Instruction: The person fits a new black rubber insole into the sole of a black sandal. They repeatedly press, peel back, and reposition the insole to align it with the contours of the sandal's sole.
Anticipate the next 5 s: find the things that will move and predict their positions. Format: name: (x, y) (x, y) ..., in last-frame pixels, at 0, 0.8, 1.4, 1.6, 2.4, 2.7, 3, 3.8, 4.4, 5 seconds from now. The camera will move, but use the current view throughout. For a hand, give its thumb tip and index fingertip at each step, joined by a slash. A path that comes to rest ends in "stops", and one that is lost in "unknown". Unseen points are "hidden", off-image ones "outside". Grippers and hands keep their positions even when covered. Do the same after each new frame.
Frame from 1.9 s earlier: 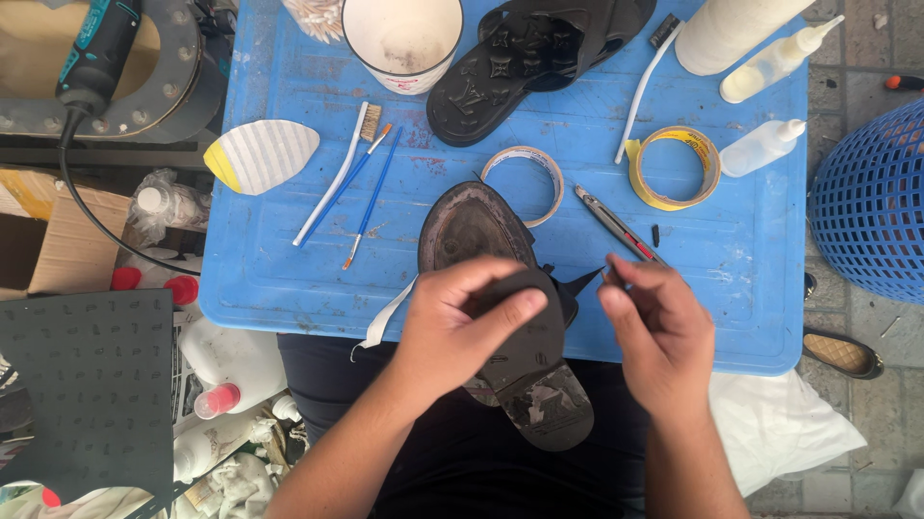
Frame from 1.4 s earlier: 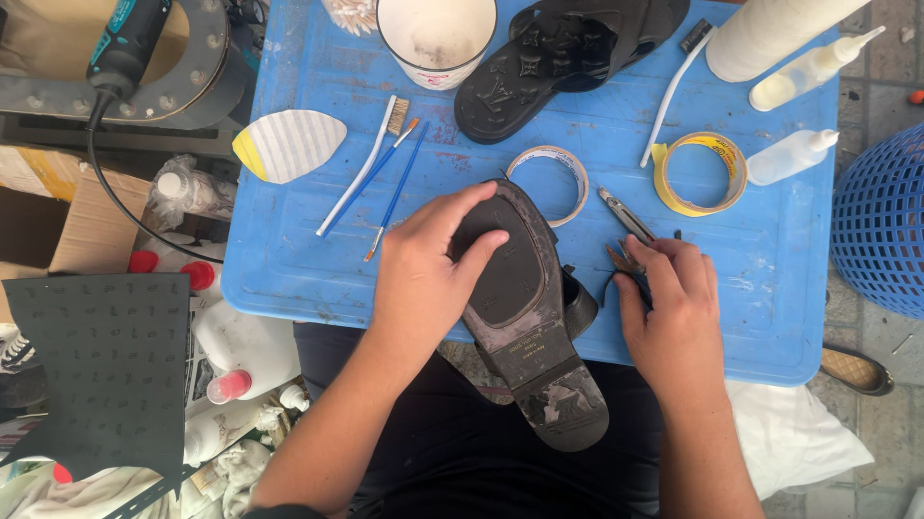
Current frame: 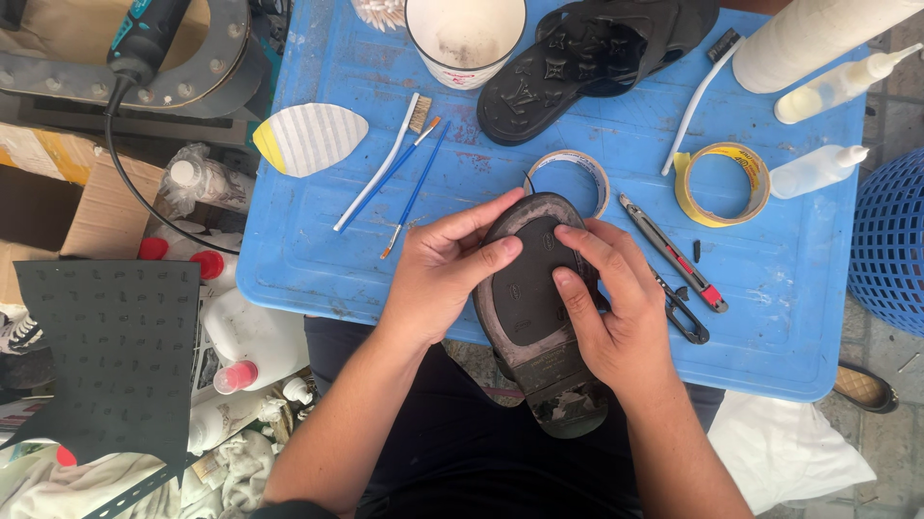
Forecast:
oval black rubber insole piece: (531, 280) (533, 292) (553, 296) (552, 292) (555, 282) (555, 278) (556, 275) (562, 279) stops
left hand: (518, 246)/(520, 194) (531, 246)/(533, 214) (542, 267)/(554, 207) (531, 274)/(541, 211) (539, 261)/(541, 211) (530, 263)/(518, 215) (525, 284)/(541, 266) (530, 307)/(522, 270) (525, 278)/(515, 230) (516, 286)/(522, 237)
right hand: (556, 271)/(563, 230) (550, 282)/(568, 254) (580, 253)/(581, 226) (584, 247)/(586, 226) (571, 231)/(575, 219) (576, 228)/(575, 212) (579, 220)/(574, 207) (569, 235)/(582, 214) (567, 249)/(592, 215) (573, 246)/(595, 212)

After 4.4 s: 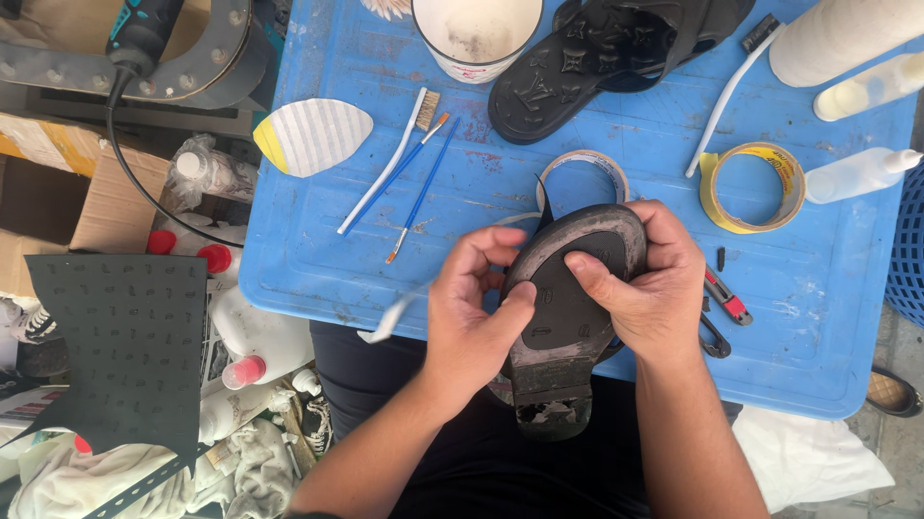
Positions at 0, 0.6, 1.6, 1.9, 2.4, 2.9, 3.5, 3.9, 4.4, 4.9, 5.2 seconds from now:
black sandal with worn sole: (560, 323) (560, 318) (571, 302) (570, 301) (571, 303) (574, 306) (567, 302) (538, 256) (528, 254) stops
oval black rubber insole piece: (572, 290) (572, 286) (584, 256) (586, 246) (594, 254) (598, 259) (638, 273) (629, 281) (584, 300) (572, 313) (567, 327)
small black thread snips: (707, 332) (707, 332) (707, 332) (707, 332) (707, 332) hidden hidden hidden (693, 306) (678, 311) (662, 384)
left hand: (530, 286)/(520, 236) (519, 296)/(527, 245) (586, 327)/(526, 242) (584, 303)/(539, 226) (560, 292)/(556, 240) (564, 299)/(544, 237) (568, 308)/(534, 201) (532, 218)/(544, 153) (599, 312)/(604, 286) (605, 337)/(612, 289) (612, 345)/(603, 304)
right hand: (574, 258)/(601, 222) (581, 254)/(605, 219) (599, 270)/(632, 207) (637, 277)/(657, 205) (605, 286)/(658, 219) (637, 277)/(663, 249) (661, 286)/(715, 247) (680, 308)/(694, 291) (697, 325)/(702, 313) (664, 314)/(684, 283) (662, 387)/(677, 338)

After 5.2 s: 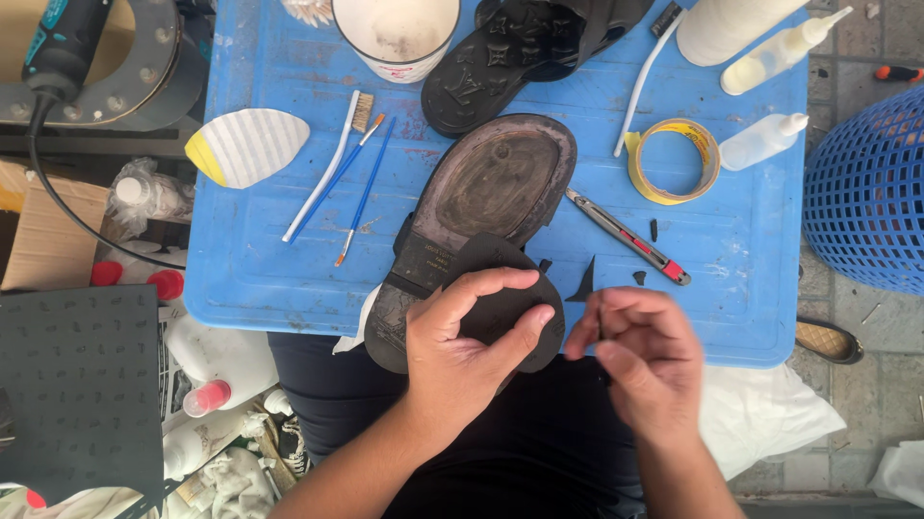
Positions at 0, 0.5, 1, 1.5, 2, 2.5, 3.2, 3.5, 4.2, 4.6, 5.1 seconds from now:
oval black rubber insole piece: (502, 301) (512, 315) (513, 319) stops
small black thread snips: (602, 346) (575, 361) (573, 368) (574, 368) (573, 365) stops
left hand: (546, 313)/(531, 275) (554, 324)/(539, 291) (552, 328)/(539, 295) (554, 332)/(540, 296) (553, 335)/(541, 299) stops
right hand: (603, 349)/(610, 301) (595, 341)/(561, 309) (590, 348)/(567, 320) (589, 351)/(570, 325) (589, 347)/(564, 322) (586, 348)/(562, 322) (584, 351)/(563, 330) (592, 344)/(566, 325) (585, 339)/(562, 321) stops

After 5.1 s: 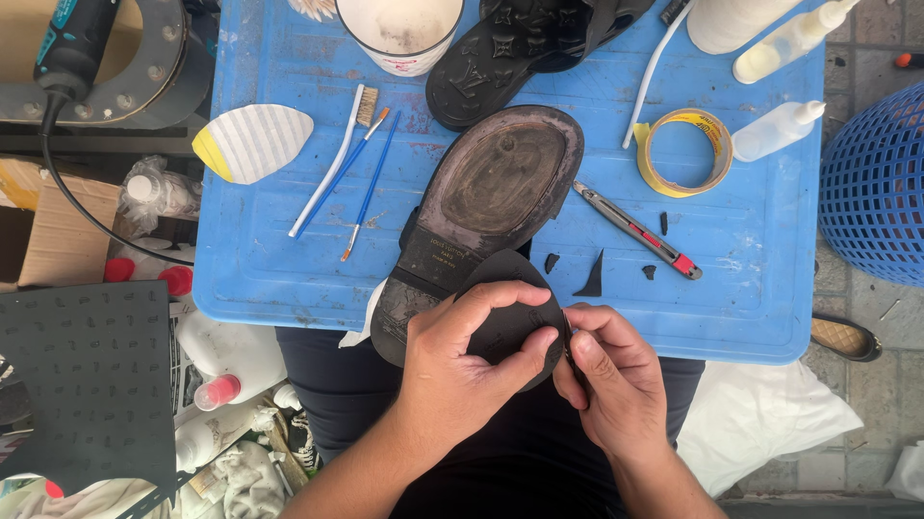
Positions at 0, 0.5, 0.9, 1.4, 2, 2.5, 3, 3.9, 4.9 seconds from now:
black sandal with worn sole: (471, 234) (471, 234) (483, 242) (470, 252) (488, 243) (502, 236) (494, 237) (500, 247) (497, 235)
oval black rubber insole piece: (510, 319) (531, 307) (583, 239) (530, 214) (526, 212) (540, 215) (530, 211) (536, 218) (529, 199)
small black thread snips: (575, 358) (597, 345) (671, 251) (609, 205) (617, 213) (648, 216) (639, 204) (648, 220) (609, 218)
left hand: (552, 334)/(539, 292) (538, 322)/(544, 279) (517, 295)/(437, 181) (472, 309)/(456, 173) (503, 235)/(466, 177) (507, 253)/(512, 174) (521, 264)/(510, 166) (496, 241)/(503, 185) (502, 248)/(494, 174)
right hand: (585, 336)/(563, 320) (573, 354)/(568, 321) (620, 240)/(643, 212) (559, 192)/(580, 160) (571, 197)/(590, 165) (595, 206)/(614, 175) (589, 195)/(602, 169) (602, 202)/(605, 186) (535, 239)/(577, 151)

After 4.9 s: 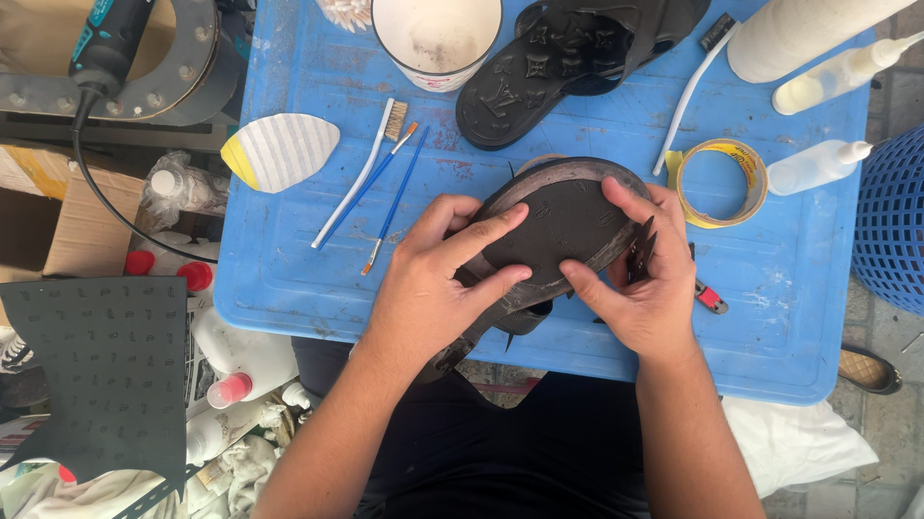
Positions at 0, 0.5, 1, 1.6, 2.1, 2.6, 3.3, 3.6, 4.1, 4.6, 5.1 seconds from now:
oval black rubber insole piece: (559, 232) (555, 230) (554, 229) (564, 234) (505, 300) (517, 321) stops
small black thread snips: (641, 257) (633, 255) (634, 250) (644, 260) (595, 347) (587, 379) (588, 381) (588, 382) (590, 384) (590, 384) (592, 375)
left hand: (527, 280)/(525, 206) (524, 281)/(524, 203) (499, 247)/(513, 195) (545, 252)/(507, 229) (555, 324)/(528, 279) (564, 338)/(564, 327) (564, 340)/(564, 329) (564, 343)/(564, 329) (568, 343)/(568, 334) (564, 343)/(561, 329) (561, 344)/(558, 329)
right hand: (561, 270)/(611, 186) (550, 275)/(602, 180) (553, 267)/(603, 179) (598, 239)/(636, 184) (626, 344)/(591, 304) (611, 364)/(579, 329) (612, 361)/(576, 332) (611, 361)/(583, 333) stops

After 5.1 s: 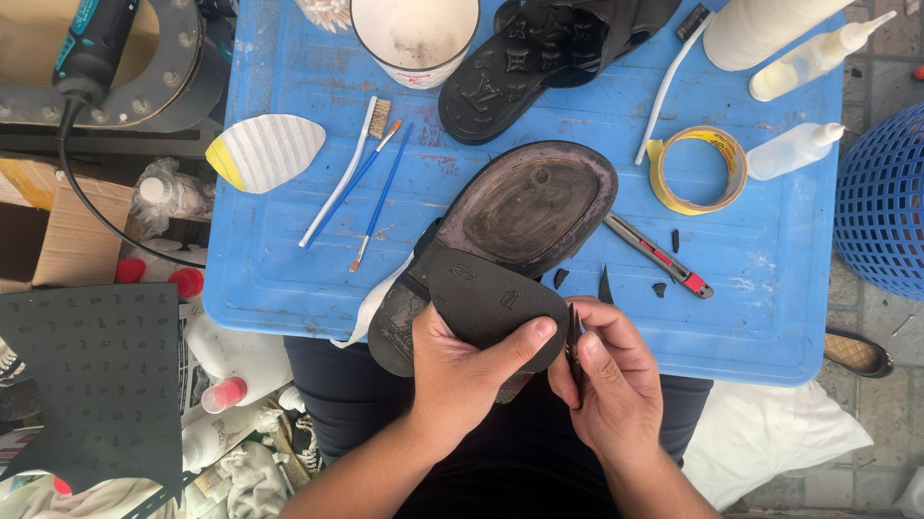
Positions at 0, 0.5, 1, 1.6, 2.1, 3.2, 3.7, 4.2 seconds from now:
oval black rubber insole piece: (498, 307) (501, 305) (502, 306) (496, 200) (534, 207) (534, 209) (524, 205) (523, 213)
small black thread snips: (575, 353) (574, 357) (574, 358) (641, 299) (617, 298) stops
left hand: (542, 323)/(538, 308) (546, 321)/(542, 309) (547, 323)/(544, 315) (493, 234)/(466, 146) (525, 234)/(535, 148) (497, 240)/(506, 174) (476, 216)/(504, 171) (462, 222)/(496, 187)
right hand: (594, 339)/(567, 311) (592, 340)/(564, 315) (591, 339)/(565, 312) (622, 301)/(636, 255) (629, 272)/(633, 222) (569, 204)/(588, 163) (572, 202)/(578, 168) (537, 248)/(550, 181)

